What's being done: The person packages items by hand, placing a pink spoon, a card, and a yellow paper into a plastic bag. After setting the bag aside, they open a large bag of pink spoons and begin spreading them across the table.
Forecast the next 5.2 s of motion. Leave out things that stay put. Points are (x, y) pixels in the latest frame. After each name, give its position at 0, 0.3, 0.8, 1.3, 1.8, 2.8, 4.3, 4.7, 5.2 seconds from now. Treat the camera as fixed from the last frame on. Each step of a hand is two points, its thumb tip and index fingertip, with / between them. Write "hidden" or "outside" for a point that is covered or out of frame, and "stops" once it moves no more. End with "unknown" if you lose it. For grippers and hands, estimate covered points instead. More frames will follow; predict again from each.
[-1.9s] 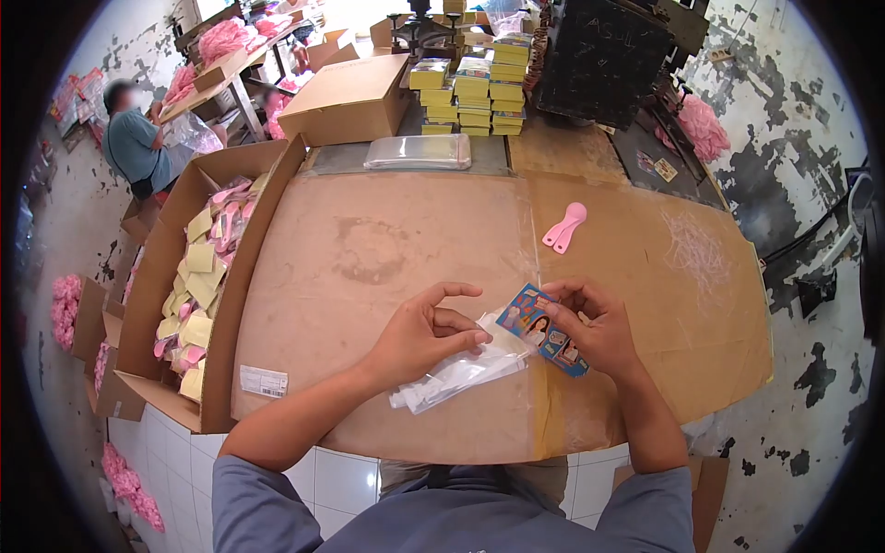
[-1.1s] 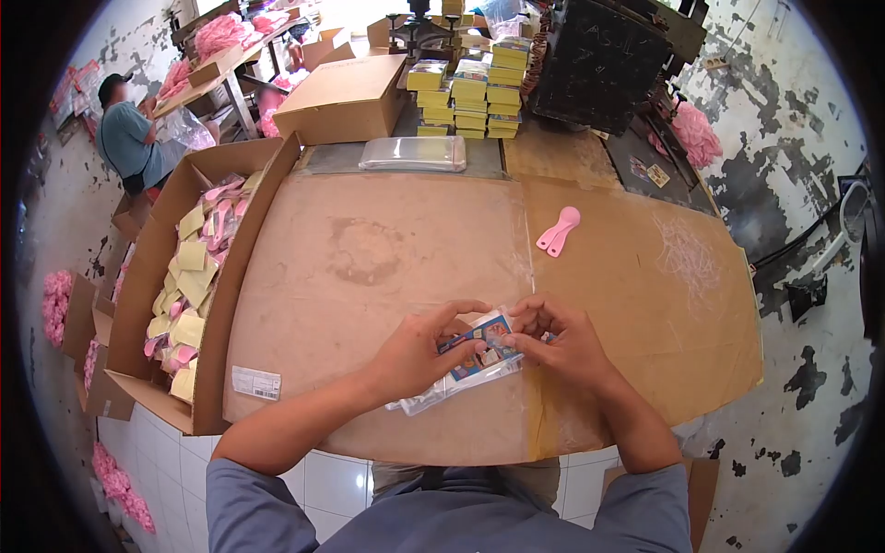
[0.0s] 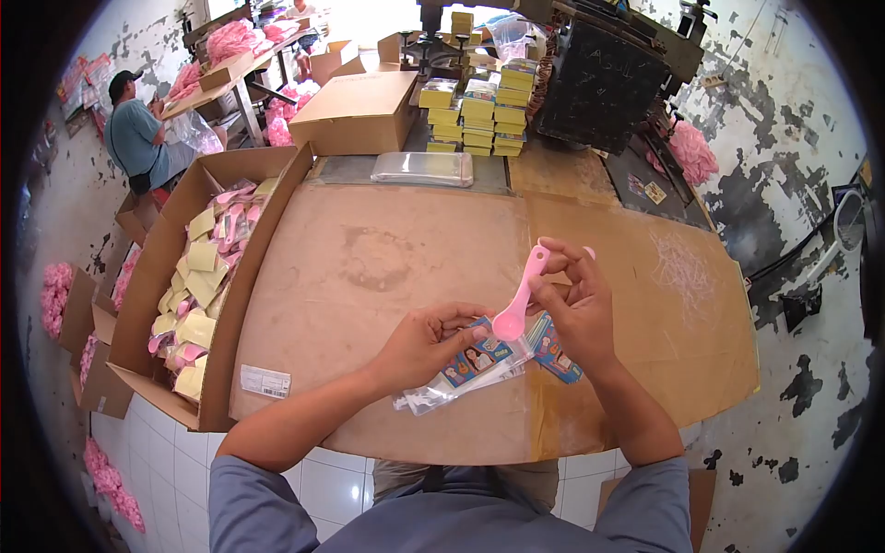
blue picture card with yellow back: (474, 354) (474, 354) (487, 358) (479, 368) (484, 365) (486, 360) (483, 347) (482, 345) (490, 336)
small clear plastic bag: (467, 364) (465, 363) (477, 367) (471, 366) (481, 365) (484, 355) (481, 340) (481, 332) (490, 326)
pink plastic spoon: (521, 297) (529, 295) (513, 302) (471, 357) (480, 367) hidden (473, 383) (474, 382) (478, 370)
left hand: (482, 333)/(492, 316) (482, 335)/(490, 316) (484, 333)/(494, 321) (480, 332)/(492, 321) (475, 334)/(497, 318) (469, 322)/(480, 296) (466, 306)/(471, 285) (463, 308)/(468, 291) (465, 308)/(472, 298)
right hand: (537, 279)/(542, 240) (546, 276)/(553, 236) (529, 285)/(537, 249) (514, 312)/(494, 296) (511, 334)/(496, 323) (508, 287)/(498, 262) (676, 273)/(676, 253) (488, 332)/(480, 298) (499, 319)/(489, 303)

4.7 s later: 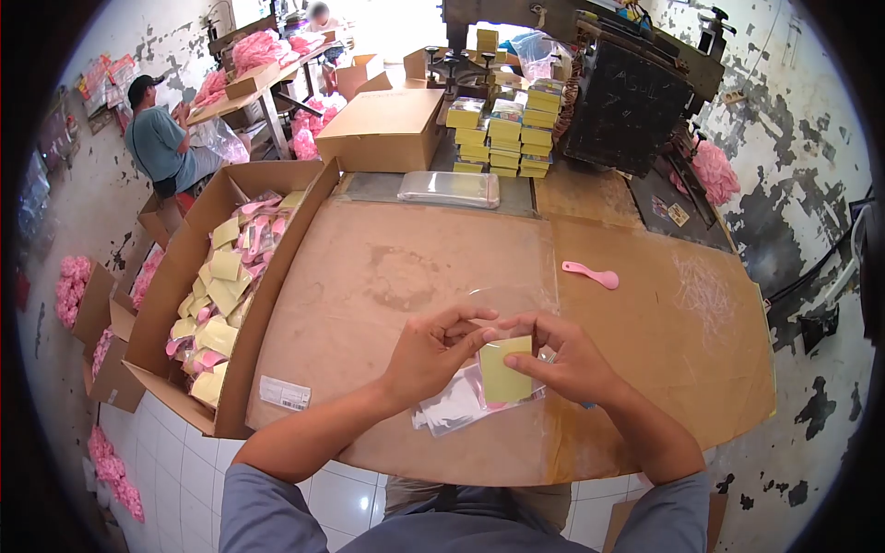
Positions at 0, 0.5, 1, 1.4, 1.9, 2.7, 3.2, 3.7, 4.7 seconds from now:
blue picture card with yellow back: (505, 369) (513, 361) (513, 362) (511, 364) (509, 358) (245, 199) hidden hidden hidden
small clear plastic bag: (505, 357) (513, 351) (513, 363) (511, 366) (509, 361) (249, 195) hidden hidden hidden
pink plastic spoon: (495, 405) (499, 394) (499, 397) (496, 397) (495, 394) (262, 178) hidden hidden hidden
blue picture card with yellow back: (578, 387) (578, 387) (578, 387) (578, 387) (578, 387) (578, 387) (587, 372) (546, 382) (554, 323)
left hand: (488, 333)/(493, 315) (490, 332)/(497, 322) (485, 337)/(497, 326) (480, 338)/(494, 329) (482, 335)/(490, 324) (309, 213)/(328, 198) (498, 367)/(494, 349) (490, 353)/(490, 347) (494, 345)/(495, 329)
right hand: (511, 357)/(504, 323) (523, 344)/(513, 328) (533, 333)/(525, 326) (539, 338)/(526, 332) (527, 349)/(519, 322) (596, 348)/(598, 324) (594, 365)/(599, 350) (553, 376)/(547, 371) (568, 312)/(567, 301)

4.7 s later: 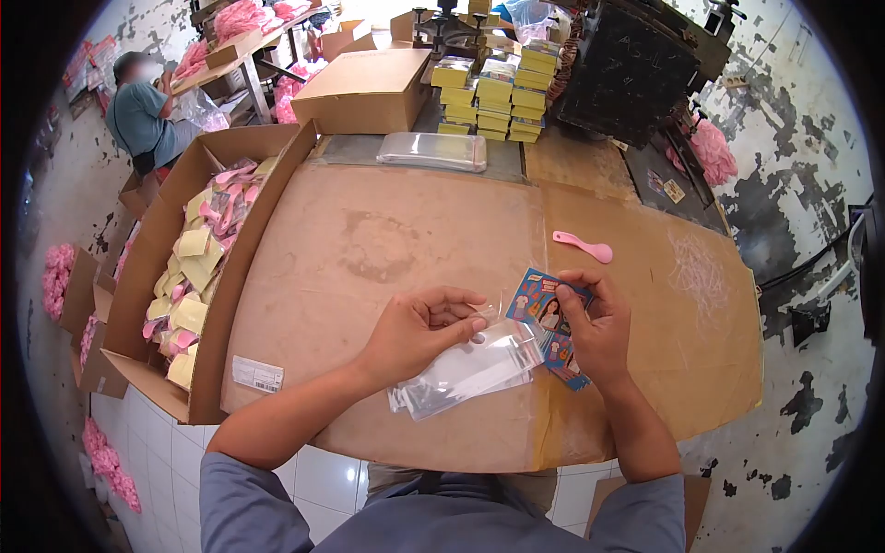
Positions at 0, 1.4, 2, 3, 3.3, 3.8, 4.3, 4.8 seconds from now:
pink plastic spoon: (585, 246) (566, 241) (550, 286) (458, 365) (472, 377) (475, 369) hidden hidden
blue picture card with yellow back: (548, 303) (474, 346) (480, 351) (471, 359) (468, 385) (465, 398) (446, 411) (451, 411)
small clear plastic bag: (474, 359) (460, 355) (471, 357) (474, 355) (476, 368) (484, 359) (467, 376) (466, 379)
left hand: (478, 323)/(479, 304) (475, 328)/(480, 308) (484, 330)/(491, 316) (480, 329)/(490, 317) (486, 339)/(501, 317) (483, 348)/(496, 311) (470, 339)/(478, 301) (479, 352)/(492, 314)
right hand: (560, 288)/(560, 276) (564, 252)/(561, 242) (577, 251)/(575, 225) (536, 296)/(531, 274) (536, 351)/(527, 343) (527, 329)/(533, 318) (496, 315)/(494, 300) (548, 265)/(554, 258)

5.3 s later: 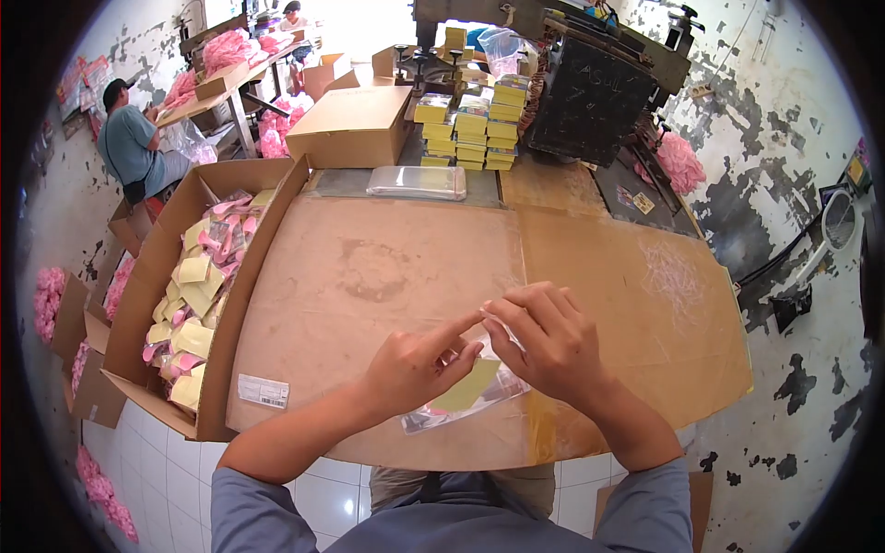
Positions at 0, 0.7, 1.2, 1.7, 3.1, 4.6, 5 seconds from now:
pink plastic spoon: hidden (452, 388) (457, 384) (473, 379) (477, 386) hidden hidden
blue picture card with yellow back: (466, 386) (467, 354) (472, 353) (484, 344) (486, 348) hidden hidden
small clear plastic bag: (467, 380) (466, 343) (474, 342) (483, 334) (486, 352) hidden hidden
left hand: (473, 354)/(481, 314) (452, 319)/(454, 283) (457, 313)/(461, 302) (462, 323)/(469, 312) (461, 327)/(469, 315) (394, 373)/(369, 328) (392, 364)/(368, 326)
right hand: (498, 324)/(497, 308) (690, 271)/(687, 253) (543, 343)/(538, 315) (506, 325)/(498, 311) (509, 325)/(501, 311) (683, 190)/(691, 180) (660, 153)/(659, 147)

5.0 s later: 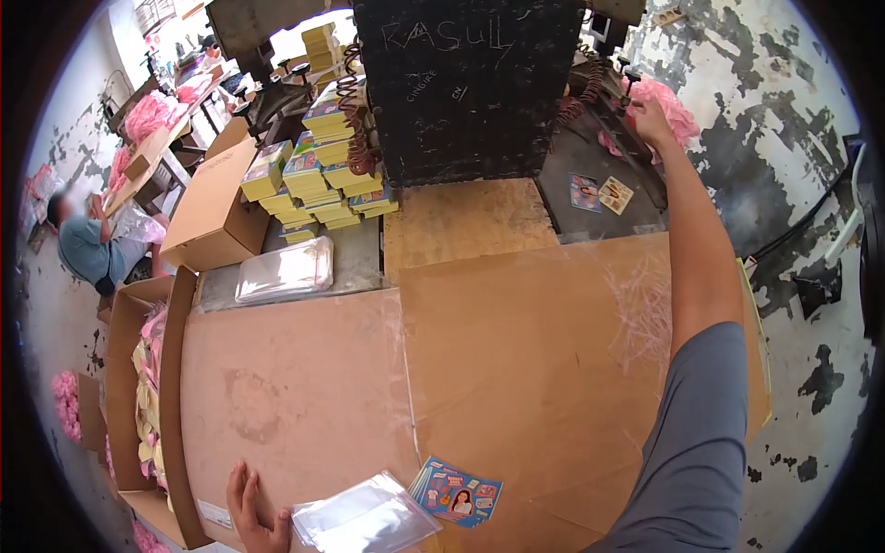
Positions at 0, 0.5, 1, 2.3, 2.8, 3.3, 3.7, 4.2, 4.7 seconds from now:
large clear bag of pink spoons: (662, 113) (658, 119) (763, 227) (216, 461) (229, 453) (225, 462) (222, 465) (224, 458) (227, 455)
left hand: (285, 507)/(256, 475) (285, 507)/(253, 474) (294, 519)/(255, 483) (309, 491)/(285, 475) (313, 493)/(294, 487) (305, 492)/(291, 474) (306, 485)/(296, 481) (311, 486)/(300, 492) (319, 487)/(316, 498)
right hand: (631, 111)/(629, 102) (678, 126)/(679, 121) (792, 96)/(788, 84) (328, 464)/(309, 444) (329, 468)/(317, 445) (331, 476)/(321, 476) (321, 506)/(315, 504) (329, 498)/(321, 493) (334, 495)/(336, 494)

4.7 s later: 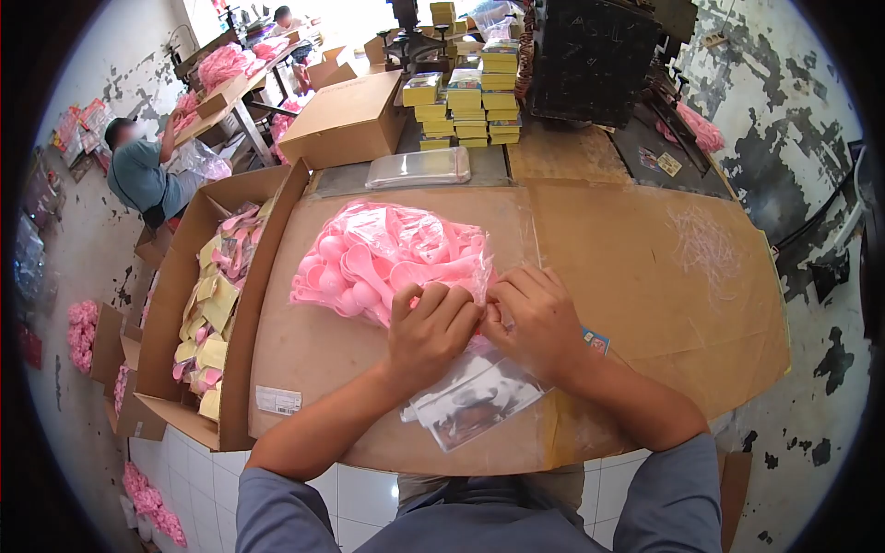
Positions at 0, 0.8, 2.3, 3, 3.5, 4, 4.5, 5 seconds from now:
large clear bag of pink spoons: (391, 260) (391, 262) (393, 260) (417, 257) (431, 261) (435, 258) (393, 252) (398, 254)
pair of pink plastic spoons: hidden hidden hidden hidden hidden hidden (515, 266) (573, 201)
left hand: (471, 312)/(472, 317) (466, 311)/(465, 307) (465, 300)/(459, 291) (441, 296)/(441, 282) (427, 276)/(412, 247) (320, 240)/(326, 249) (233, 215)/(252, 207) (284, 241)/(288, 233)
right hand: (494, 310)/(500, 305) (509, 287)/(511, 279) (500, 283)/(490, 270) (565, 231)/(557, 228) (530, 303)/(537, 226) (536, 287)/(526, 231) (539, 270)/(533, 251) (600, 211)/(590, 192)

